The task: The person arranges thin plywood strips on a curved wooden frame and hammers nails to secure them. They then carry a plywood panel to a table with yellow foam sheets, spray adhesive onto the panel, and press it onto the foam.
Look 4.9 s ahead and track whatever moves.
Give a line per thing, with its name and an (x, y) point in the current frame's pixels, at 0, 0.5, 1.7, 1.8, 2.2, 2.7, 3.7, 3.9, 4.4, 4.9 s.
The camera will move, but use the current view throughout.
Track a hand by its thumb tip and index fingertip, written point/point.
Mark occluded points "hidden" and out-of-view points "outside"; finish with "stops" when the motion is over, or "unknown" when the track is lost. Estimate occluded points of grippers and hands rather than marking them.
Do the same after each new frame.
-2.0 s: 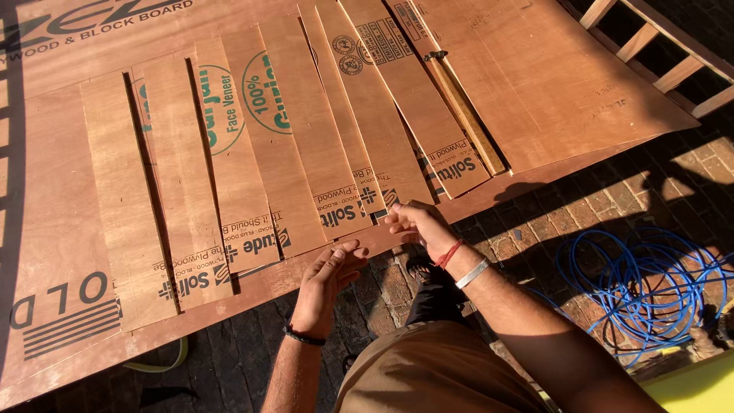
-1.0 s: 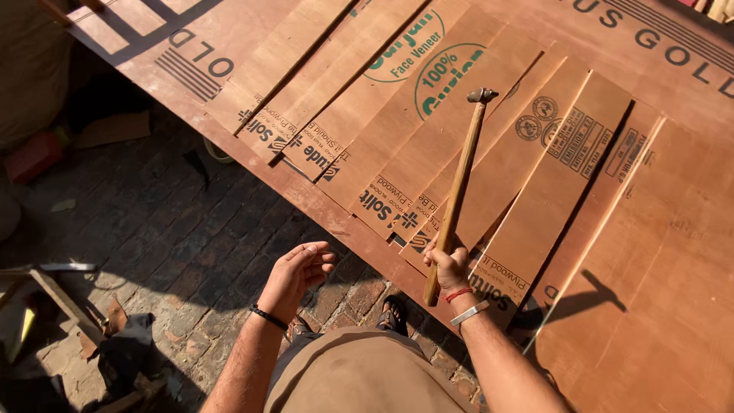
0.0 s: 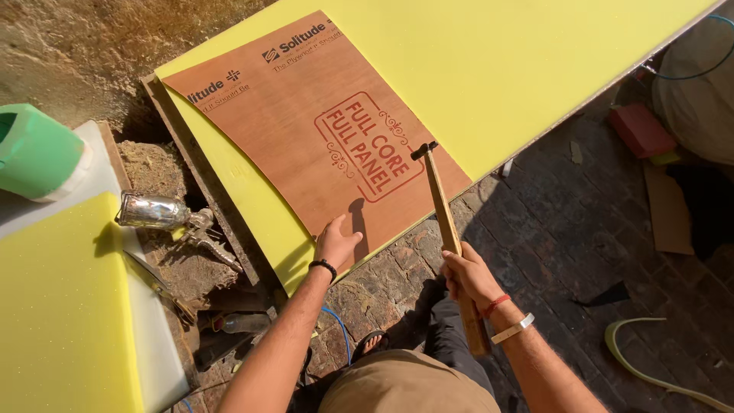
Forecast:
wooden-handled hammer: (450, 235) (427, 136) (426, 122) (425, 120) (351, 138) stops
left hand: (360, 234)/(341, 214) (379, 236)/(340, 215) (380, 231)/(337, 210) (379, 228)/(337, 207) (336, 235)/(324, 224) (338, 256)/(339, 248) outside outside outside outside
right hand: (446, 253)/(443, 252) (429, 167)/(435, 175) (435, 154)/(447, 157) (433, 156)/(445, 159) (397, 168)/(391, 154) (399, 247)/(401, 238) outside outside outside outside

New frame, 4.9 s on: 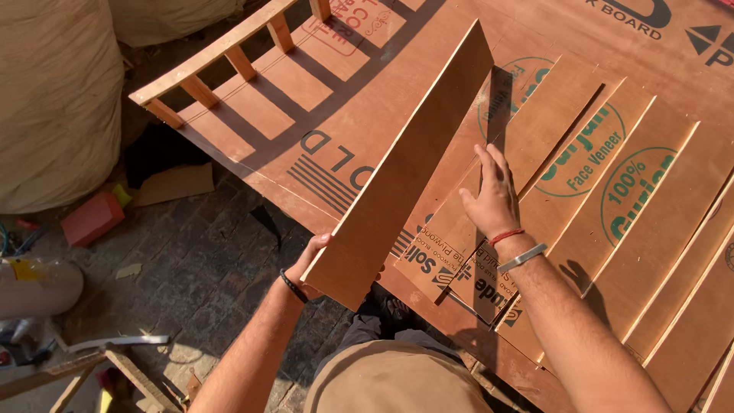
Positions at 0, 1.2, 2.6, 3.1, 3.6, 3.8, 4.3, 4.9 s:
thin plywood strip: (401, 166) outside outside stops
thin plywood strip: (520, 153) (520, 153) (520, 153) (551, 155) (545, 130) (518, 132) (271, 236) outside
left hand: (330, 235)/(373, 244) outside (217, 335)/(230, 318) (445, 284)/(431, 243) (442, 249)/(431, 197) (404, 244)/(392, 197) outside outside
right hand: (463, 191)/(478, 145) outside (318, 252)/(318, 243) (457, 243)/(484, 235) (481, 225)/(490, 209) (503, 186)/(514, 155) (297, 212)/(293, 203) outside

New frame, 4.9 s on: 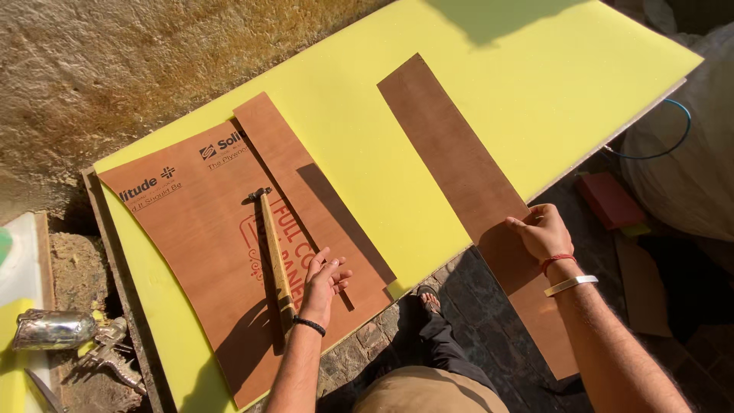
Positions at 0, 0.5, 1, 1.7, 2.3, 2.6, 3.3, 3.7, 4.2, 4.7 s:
thin plywood strip: (482, 212) (418, 117) (425, 124) stops
metal spray gun: (80, 338) (80, 338) (80, 338) (81, 325) (62, 296) (171, 197) (280, 88) (277, 45) (347, 154) (369, 205)
blue air hose: outside outside outside outside outside outside (321, 298) (304, 285) (282, 358) (291, 376)
left hand: (332, 262)/(328, 249) (300, 256)/(302, 253) (206, 357)/(209, 352) (142, 331)/(137, 346) (151, 339)/(132, 345) (214, 297)/(188, 274) (294, 329)/(296, 344) (275, 334)/(287, 344) (264, 361)/(264, 361) (279, 374)/(276, 370)
right hand: (506, 220)/(532, 213) (417, 120)/(427, 107) (232, 208)/(223, 229) (196, 300)/(198, 305) (160, 335)/(171, 306) (205, 257)/(215, 224) (290, 126)/(297, 128) (280, 85)/(288, 86) (357, 192)/(361, 193) (381, 246)/(384, 244)

